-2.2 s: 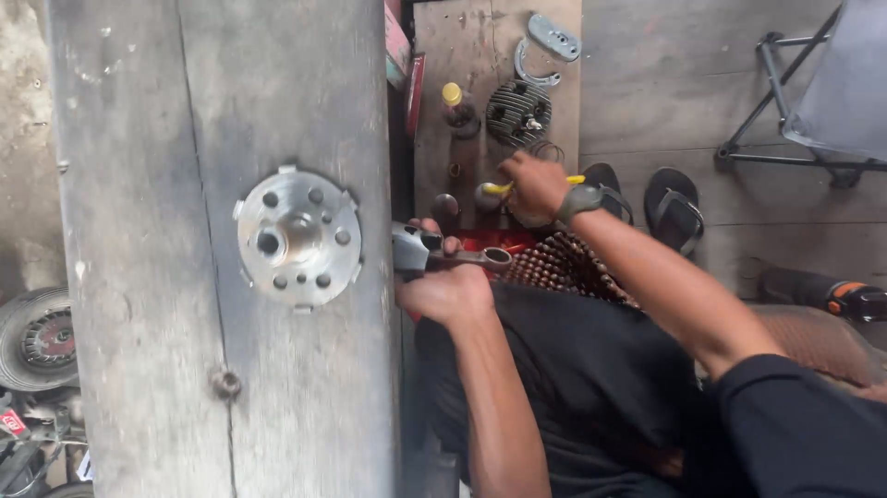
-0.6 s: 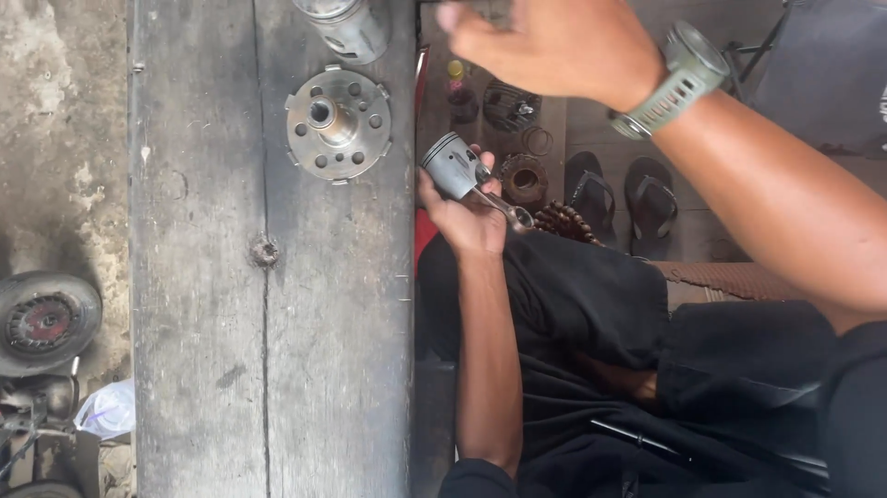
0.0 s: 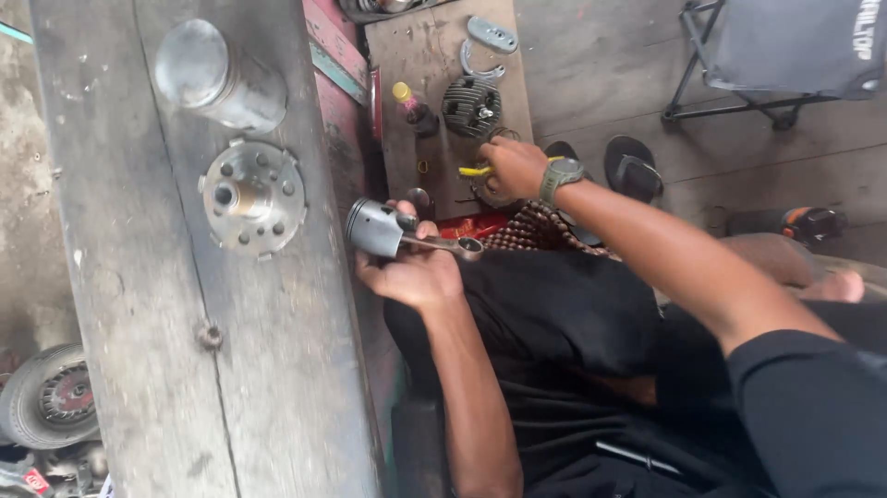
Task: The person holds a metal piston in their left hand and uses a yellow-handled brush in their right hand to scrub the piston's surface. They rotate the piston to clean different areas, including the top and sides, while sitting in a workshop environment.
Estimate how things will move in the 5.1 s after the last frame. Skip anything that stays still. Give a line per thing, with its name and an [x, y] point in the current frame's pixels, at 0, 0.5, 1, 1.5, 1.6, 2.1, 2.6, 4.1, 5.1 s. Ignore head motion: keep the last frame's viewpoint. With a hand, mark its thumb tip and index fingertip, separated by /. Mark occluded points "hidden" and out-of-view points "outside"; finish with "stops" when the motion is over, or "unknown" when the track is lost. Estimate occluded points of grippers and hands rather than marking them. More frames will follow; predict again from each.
metal piston with connecting rod: [377, 228] [380, 228] [388, 217] [445, 262] [458, 272] [548, 345] [606, 459] outside [584, 479]
yellow-handled brush: [481, 172] [453, 190] [492, 85] [296, 309] [300, 313] [621, 372] outside outside outside
metal piston without rod: [419, 202] [435, 163] [463, 94] [254, 304] [247, 309] [244, 298] stops
left hand: [354, 245]/[371, 217] [350, 236]/[371, 222] [371, 230]/[380, 201] [397, 254]/[411, 232] [414, 261]/[430, 240] [508, 340]/[564, 313] [573, 464]/[612, 409] [551, 492]/[600, 467] [549, 461]/[611, 445]
right hand: [488, 181]/[483, 162] [421, 220]/[407, 195] [464, 112]/[461, 62] [296, 348]/[207, 291] [302, 358]/[210, 290] [607, 381]/[618, 375] outside outside outside

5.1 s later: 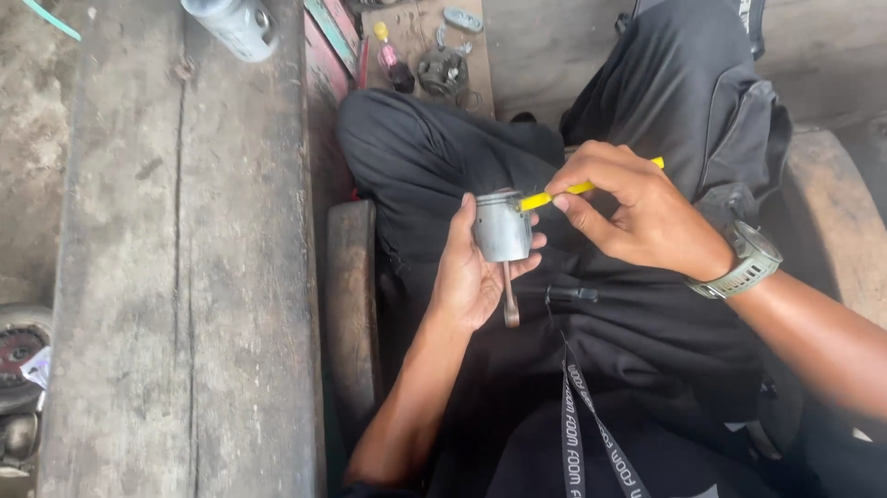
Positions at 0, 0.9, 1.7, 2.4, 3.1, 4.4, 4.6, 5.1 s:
yellow-handled brush: [571, 190] [587, 200] [596, 195] [591, 207] [588, 209] [590, 207] [596, 199] [595, 195]
left hand: [469, 194]/[526, 201] [478, 202]/[526, 197] [480, 202]/[520, 195] [511, 247]/[503, 185] [523, 247]/[496, 179] [546, 242]/[502, 176] stops
right hand: [560, 201]/[553, 194] [575, 209]/[568, 207] [576, 212]/[571, 210] [574, 217]/[570, 213] [569, 220]/[566, 213] [573, 216]/[566, 215] stops

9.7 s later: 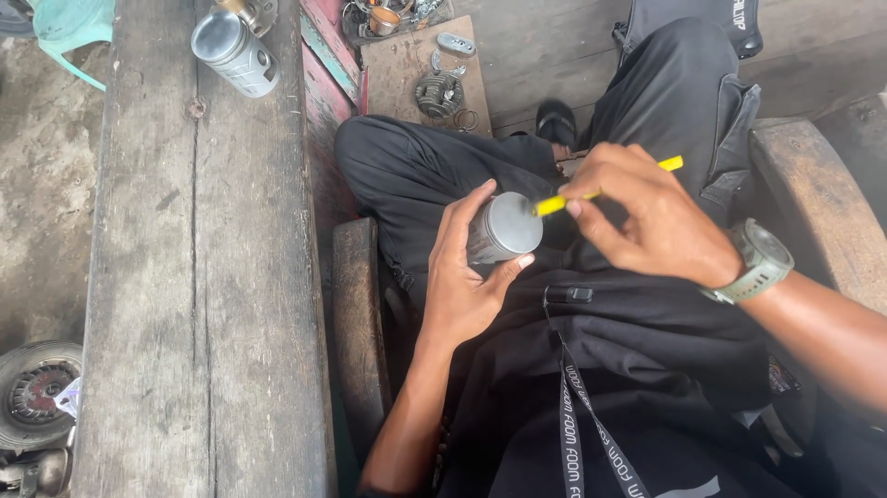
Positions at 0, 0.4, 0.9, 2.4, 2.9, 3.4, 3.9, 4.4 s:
yellow-handled brush: [583, 195] [573, 213] [580, 200] [582, 199] [574, 220] [580, 202] [573, 218] [578, 212]
right hand: [569, 208]/[563, 212] [566, 223]/[562, 227] [567, 209]/[555, 205] [566, 214]/[558, 218] [564, 226]/[556, 229] [570, 213]/[562, 217] [564, 225]/[555, 227] [563, 218]/[557, 224]

